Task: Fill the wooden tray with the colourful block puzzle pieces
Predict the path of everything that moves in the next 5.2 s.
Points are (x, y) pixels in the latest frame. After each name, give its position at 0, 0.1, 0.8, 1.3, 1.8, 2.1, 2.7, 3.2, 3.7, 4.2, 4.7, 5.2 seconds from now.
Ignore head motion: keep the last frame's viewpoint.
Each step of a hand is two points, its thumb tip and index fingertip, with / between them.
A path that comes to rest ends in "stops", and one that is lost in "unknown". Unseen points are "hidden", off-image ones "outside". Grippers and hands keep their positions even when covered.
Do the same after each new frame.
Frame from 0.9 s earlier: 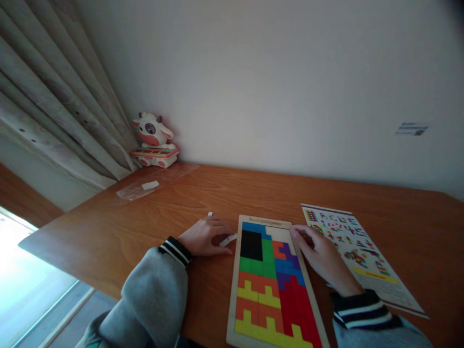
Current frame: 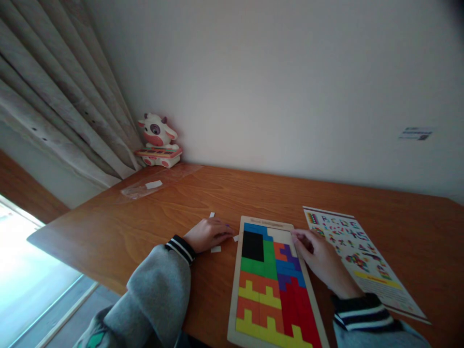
purple puzzle block: (201, 248) (201, 248) (201, 248) hidden hidden hidden hidden (199, 255) (207, 239) (213, 225) (214, 227) (217, 229)
small white rectangular block: hidden hidden (258, 257) (292, 246) (297, 241) (299, 246) (295, 252) stops
small white rectangular block: (236, 238) (236, 238) hidden hidden (228, 233) stops
left hand: (231, 236)/(235, 235) (232, 235)/(236, 234) (260, 258)/(259, 251) (235, 246)/(245, 232) (229, 236)/(234, 231) (231, 239)/(236, 235) (229, 234)/(235, 230) (202, 257)/(213, 215) (223, 236)/(228, 221) (223, 231)/(228, 221) (224, 234)/(228, 219) (226, 235)/(231, 222)
right hand: (295, 238)/(292, 235) (296, 238)/(292, 235) (261, 257)/(260, 257) (292, 237)/(291, 237) (300, 237)/(295, 237) (299, 243)/(295, 243) (296, 245)/(295, 249) (297, 240)/(295, 243) (298, 239)/(297, 242) stops

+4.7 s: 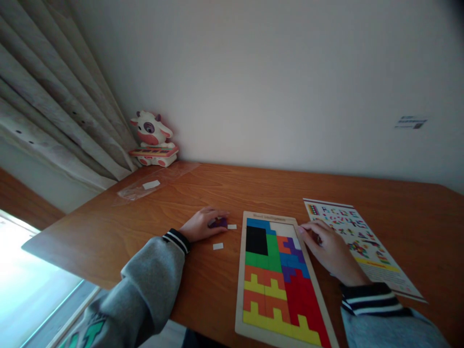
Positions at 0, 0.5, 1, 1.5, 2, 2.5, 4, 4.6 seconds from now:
purple puzzle block: (215, 224) (219, 226) (223, 228) (227, 230) (255, 227) (283, 224) (276, 230) (276, 230)
left hand: (226, 231)/(229, 216) (228, 231)/(232, 218) (232, 235)/(237, 218) (229, 230)/(235, 225) (267, 244)/(274, 233) (266, 248)/(269, 244) (219, 231)/(224, 223) (228, 232)/(231, 223)
right hand: (301, 230)/(299, 233) (300, 228)/(298, 231) (286, 209)/(283, 213) (302, 206)/(296, 208) (266, 233)/(262, 230) (285, 220)/(281, 219) (295, 212)/(290, 211) (283, 224)/(275, 220)

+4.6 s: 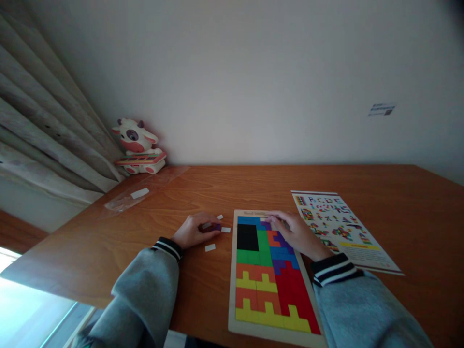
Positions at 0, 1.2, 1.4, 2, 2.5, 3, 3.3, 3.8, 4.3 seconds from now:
purple puzzle block: (216, 227) (275, 210) (277, 219) (277, 225) stops
left hand: (219, 233)/(221, 223) (250, 239)/(257, 237) (251, 240)/(257, 238) (251, 240)/(256, 239) (238, 231)/(244, 229) (228, 234)/(231, 226) (226, 227)/(227, 222) (225, 225)/(226, 220) (225, 228)/(226, 224)
right hand: (271, 218)/(264, 216) (277, 213)/(275, 205) (277, 222)/(273, 221) (275, 225)/(270, 221) (273, 223)/(268, 222) (275, 221)/(270, 219) stops

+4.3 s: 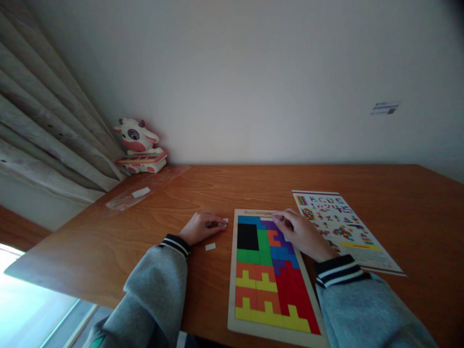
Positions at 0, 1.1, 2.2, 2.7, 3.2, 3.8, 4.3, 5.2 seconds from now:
small white rectangular block: (225, 220) hidden (268, 215) (264, 218) stops
small white rectangular block: hidden hidden hidden hidden hidden (249, 236) (249, 236) (276, 218)
left hand: (225, 228)/(226, 223) (222, 225)/(228, 223) (244, 234)/(249, 235) (243, 235)/(249, 239) (244, 234)/(250, 236) (249, 241)/(248, 233) (249, 241)/(248, 235) (208, 228)/(212, 225)
right hand: (275, 219)/(271, 217) (280, 213)/(276, 212) (272, 215)/(268, 214) (267, 223)/(260, 220) (267, 225)/(261, 223) (250, 241)/(246, 235) (250, 239)/(248, 239) (279, 218)/(274, 215)

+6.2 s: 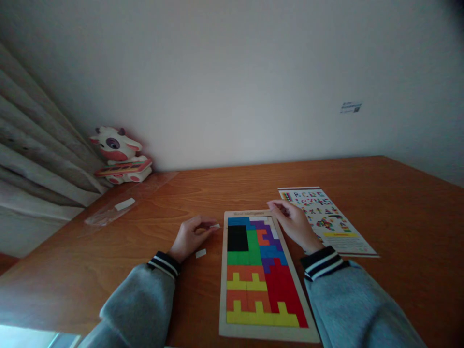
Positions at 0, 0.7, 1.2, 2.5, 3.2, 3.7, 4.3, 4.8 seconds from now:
small white rectangular block: (276, 235) (276, 235) (276, 235) (276, 235) (276, 235) (255, 240) (240, 230) (240, 230)
small white rectangular block: (215, 226) (250, 217) (257, 214) (239, 214) (248, 224) (248, 224) hidden hidden
small white rectangular block: (201, 253) (205, 250) (208, 247) (236, 213) (237, 215) (239, 218) (241, 221) (239, 216)
left hand: (216, 229)/(215, 223) (223, 248)/(228, 239) (200, 250)/(208, 246) (230, 214)/(237, 211) (234, 218)/(237, 215) (234, 219)/(238, 217) (237, 224)/(241, 221) (235, 219)/(238, 217)
right hand: (271, 205)/(267, 205) (257, 220)/(253, 219) (260, 216)/(260, 215) (240, 215)/(239, 218) (250, 239)/(249, 231) (248, 231)/(252, 232) (242, 225)/(243, 225) (244, 236)/(247, 225)

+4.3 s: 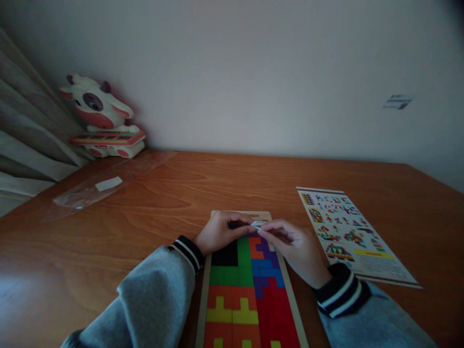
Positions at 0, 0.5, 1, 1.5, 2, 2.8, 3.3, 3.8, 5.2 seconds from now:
purple puzzle block: (262, 246) (262, 246) (262, 246) (262, 246) (267, 247) (265, 230) hidden hidden (266, 232)
purple puzzle block: (259, 232) (259, 232) (261, 233) (259, 227) (257, 226) (256, 228) (254, 217) (254, 219) (255, 225)
left hand: (256, 230)/(258, 225) (252, 223)/(253, 218) (252, 224)/(254, 219) (257, 234)/(262, 225) (255, 229)/(257, 222) (257, 236)/(259, 226) (254, 223)/(253, 216) (254, 224)/(254, 217) (256, 232)/(256, 225)
right hand: (263, 233)/(262, 231) (260, 244)/(263, 229) (261, 237)/(262, 233) (262, 232)/(261, 224) (264, 248)/(266, 238) (264, 233)/(266, 232) (269, 236)/(262, 229) (268, 233)/(268, 233) (266, 232)/(263, 234)

